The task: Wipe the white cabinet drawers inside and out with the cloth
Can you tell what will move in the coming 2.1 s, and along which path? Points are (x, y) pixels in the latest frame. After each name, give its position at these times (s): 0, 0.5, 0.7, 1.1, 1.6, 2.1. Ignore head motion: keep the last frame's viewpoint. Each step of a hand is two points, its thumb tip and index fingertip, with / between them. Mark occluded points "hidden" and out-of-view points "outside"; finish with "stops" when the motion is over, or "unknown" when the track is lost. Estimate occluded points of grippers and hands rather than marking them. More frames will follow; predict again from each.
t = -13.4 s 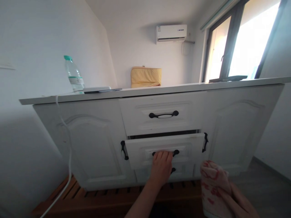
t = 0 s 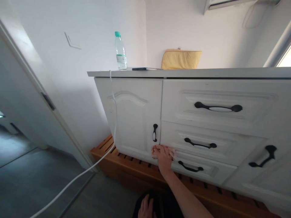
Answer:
pink and white patterned cloth: (161, 153) (175, 156) (196, 162) (218, 190) (168, 158) (164, 160)
left hand: (150, 215)/(151, 200) (152, 212)/(153, 196) (151, 211)/(152, 196) stops
right hand: (157, 153)/(155, 150) (170, 158)/(166, 156) (195, 166)/(185, 161) (229, 192)/(213, 180) (166, 162)/(158, 155) (160, 166)/(155, 164)

